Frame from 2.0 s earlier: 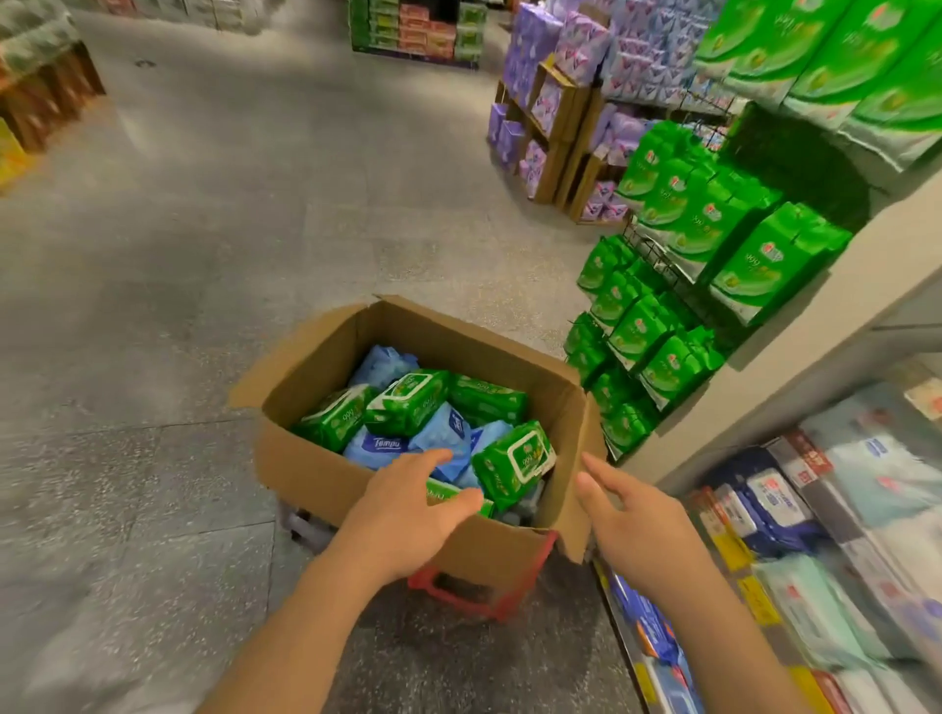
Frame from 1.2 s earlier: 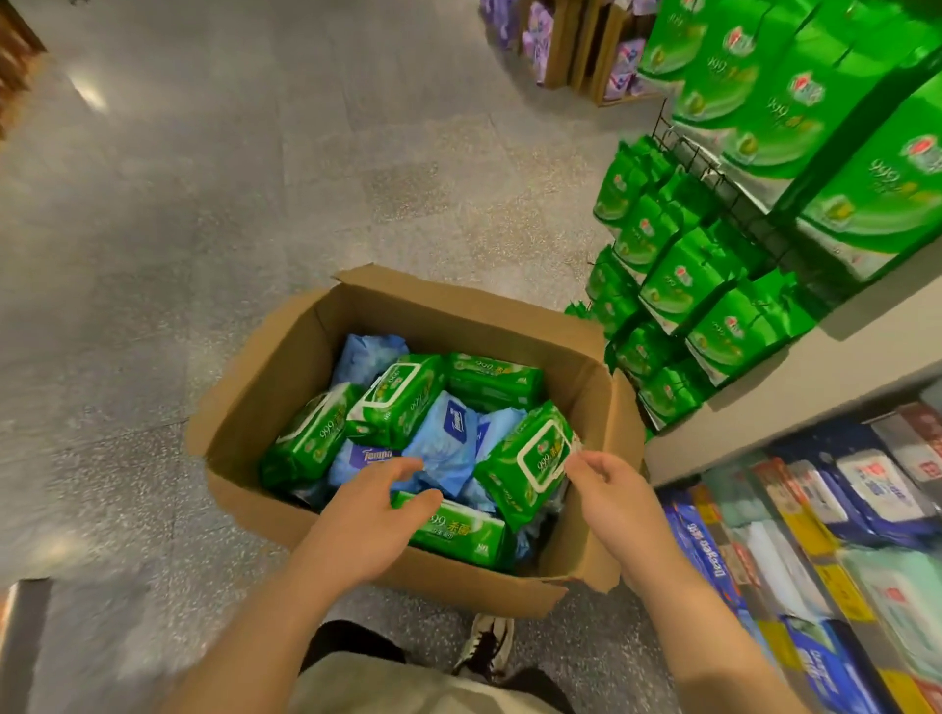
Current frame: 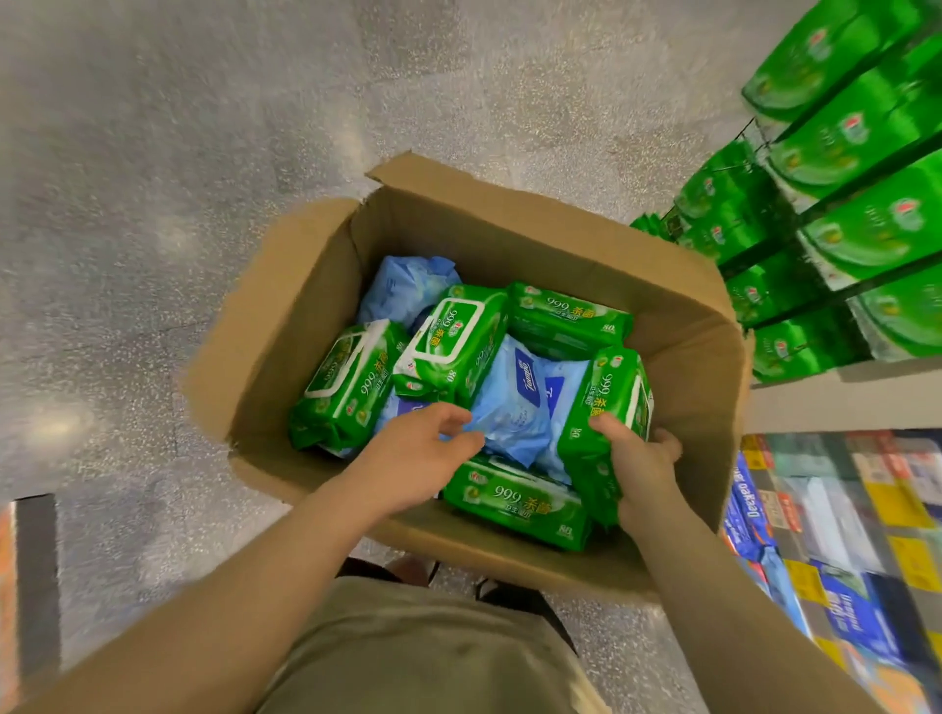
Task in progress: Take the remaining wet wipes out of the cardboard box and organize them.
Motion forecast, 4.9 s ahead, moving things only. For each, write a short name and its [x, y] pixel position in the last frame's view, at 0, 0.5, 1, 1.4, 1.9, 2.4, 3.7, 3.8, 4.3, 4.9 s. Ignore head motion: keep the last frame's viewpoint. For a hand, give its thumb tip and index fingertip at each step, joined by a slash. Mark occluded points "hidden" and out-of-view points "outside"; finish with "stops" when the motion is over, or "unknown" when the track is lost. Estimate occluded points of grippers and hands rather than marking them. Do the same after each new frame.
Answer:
green wet wipes pack with white lid: [606, 423] [484, 378] [370, 384] [331, 395] [320, 408] [365, 398] hidden hidden hidden hidden
left hand: [484, 429]/[474, 412] [465, 351]/[486, 365] [370, 363]/[373, 348] [320, 380]/[337, 363] [312, 395]/[322, 378] [357, 378]/[369, 367] unknown
right hand: [589, 423]/[653, 429] [464, 435]/[529, 349] [433, 373]/[458, 344] [464, 373]/[474, 376] [418, 349]/[448, 351] [461, 351]/[444, 382] unknown

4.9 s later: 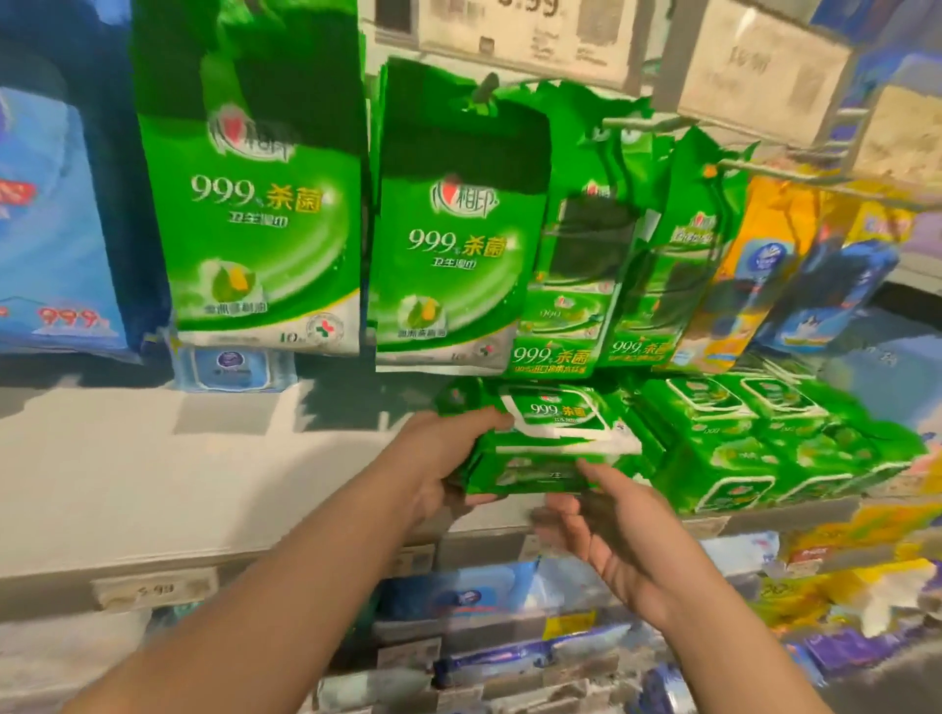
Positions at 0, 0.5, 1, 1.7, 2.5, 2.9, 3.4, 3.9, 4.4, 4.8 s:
green wet wipes pack with white lid: [548, 434] [536, 433] [535, 415] [539, 397] [536, 390] stops
left hand: [519, 431]/[505, 431] [522, 420]/[465, 457] [519, 429]/[473, 405] [520, 398]/[480, 389] [525, 457]/[450, 440] [370, 693]/[248, 626] unknown
right hand: [571, 465]/[553, 485] [600, 455]/[601, 464] [577, 440]/[582, 427] [557, 453]/[577, 410] [541, 472]/[523, 443] [430, 609]/[399, 557] unknown

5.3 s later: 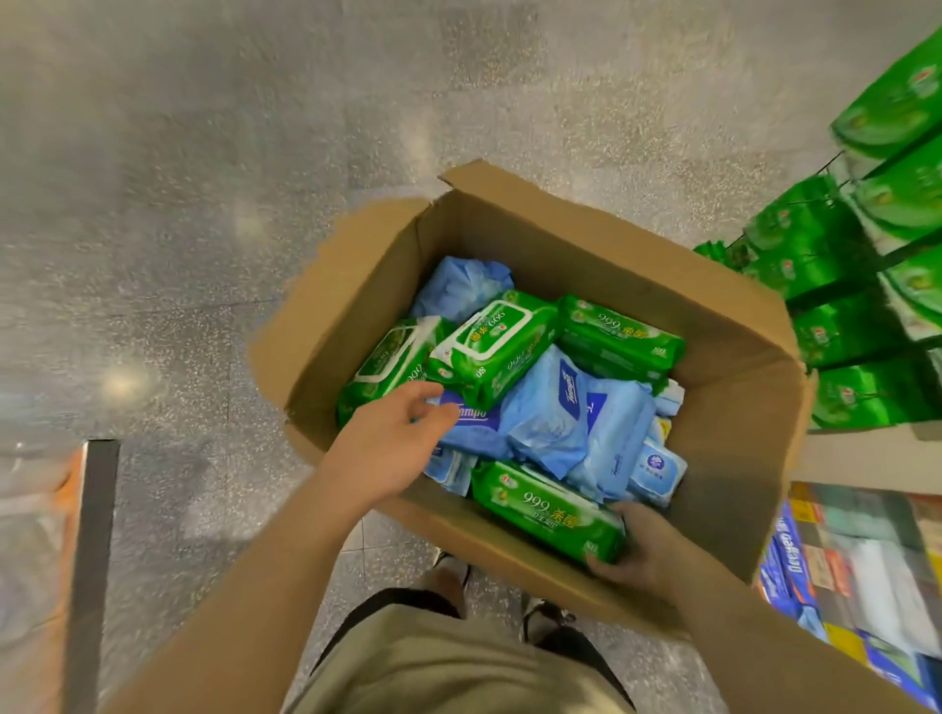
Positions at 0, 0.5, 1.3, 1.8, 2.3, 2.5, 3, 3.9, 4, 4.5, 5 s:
green wet wipes pack with white lid: [548, 514] [508, 495] [581, 483] [520, 382] [680, 459] [911, 608] outside hidden hidden hidden hidden
left hand: [453, 400]/[447, 383] [437, 390]/[435, 375] [523, 441]/[529, 525] [494, 352]/[519, 356] [675, 406]/[663, 388] [914, 538]/[828, 457] outside unknown
right hand: [595, 509]/[592, 510] [550, 485]/[546, 494] [595, 489]/[606, 466] [554, 445]/[598, 385] [797, 477]/[707, 452] outside/[879, 577] outside unknown

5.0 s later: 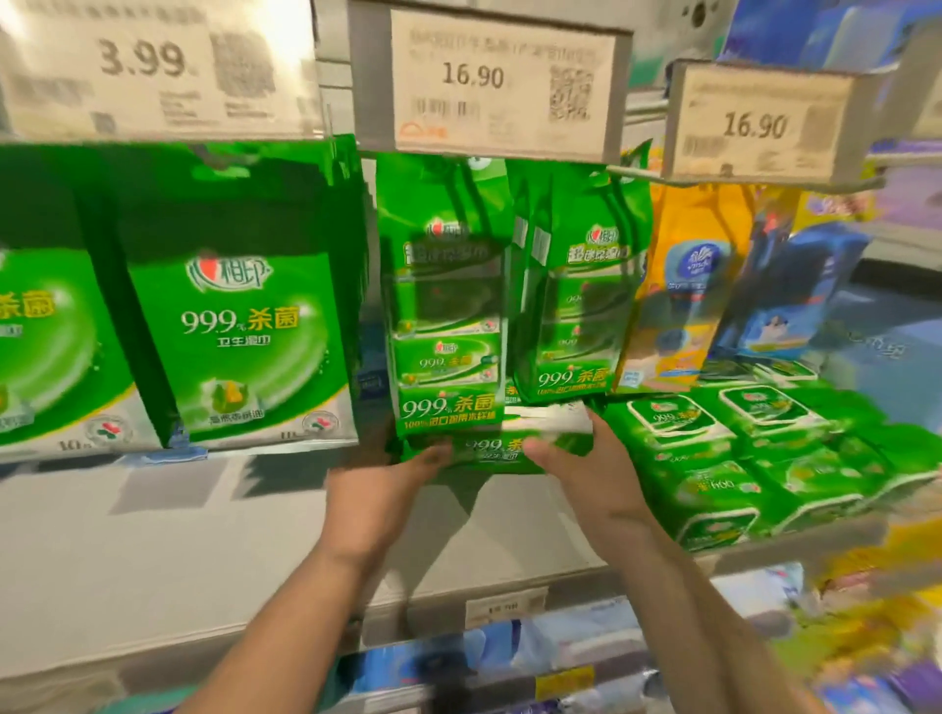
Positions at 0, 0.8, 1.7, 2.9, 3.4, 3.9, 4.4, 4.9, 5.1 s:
green wet wipes pack with white lid: [500, 439] [506, 410] [488, 397] stops
left hand: [451, 447]/[434, 431] [444, 430]/[433, 446] [474, 451]/[466, 466] unknown
right hand: [522, 444]/[544, 413] [538, 424]/[555, 428] [513, 460]/[511, 454] unknown

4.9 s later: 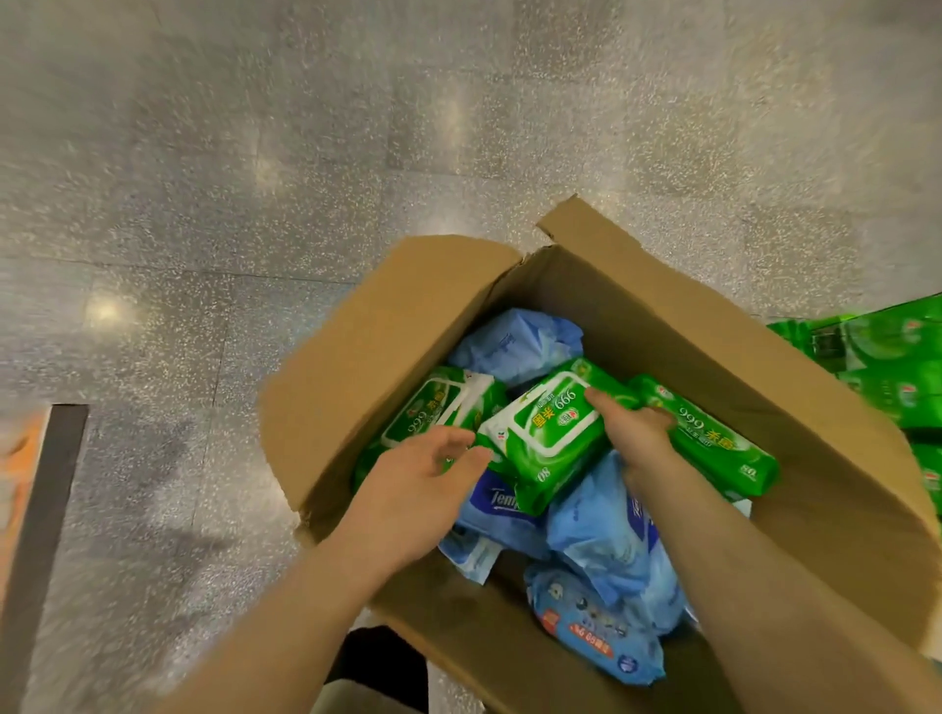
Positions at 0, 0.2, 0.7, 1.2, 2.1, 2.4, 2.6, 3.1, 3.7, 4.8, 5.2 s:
green wet wipes pack with white lid: [556, 430] [556, 428] [565, 463] outside hidden hidden hidden hidden hidden hidden hidden
left hand: [483, 444]/[478, 432] [474, 439]/[470, 425] [499, 461]/[496, 448] outside unknown
right hand: [574, 380]/[642, 412] [568, 374]/[643, 400] [577, 418]/[654, 434] outside unknown

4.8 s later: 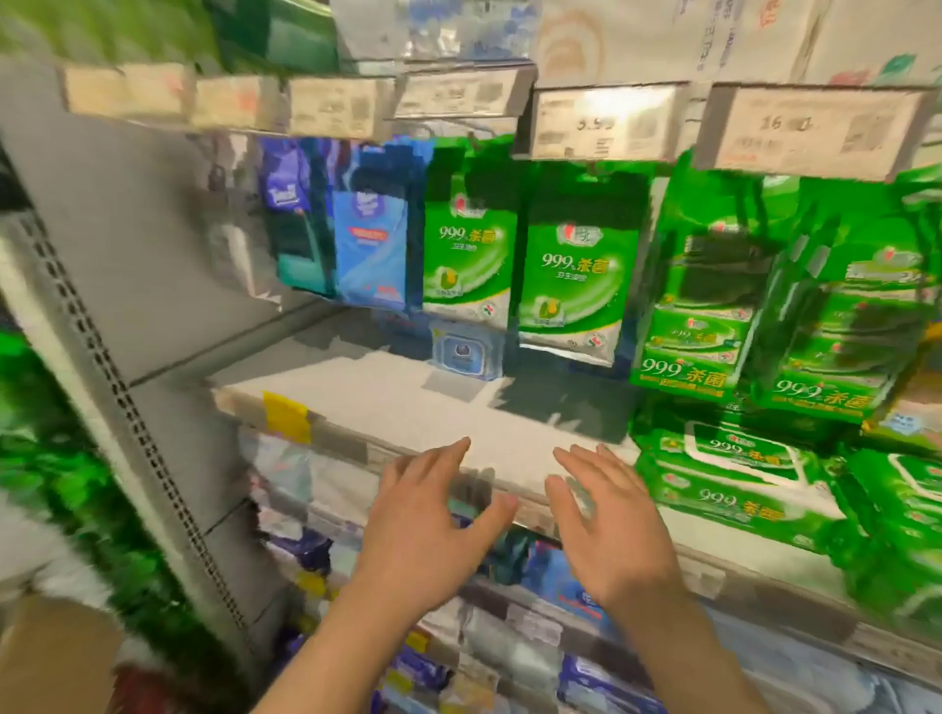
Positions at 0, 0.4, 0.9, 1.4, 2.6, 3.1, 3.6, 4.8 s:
green wet wipes pack with white lid: outside outside outside outside outside outside outside [503, 565]
left hand: [511, 493]/[467, 427] outside/[14, 608] outside outside outside outside outside [400, 675]/[424, 464]
right hand: [553, 472]/[555, 448] [131, 581]/[164, 543] outside outside outside outside outside [539, 581]/[629, 600]

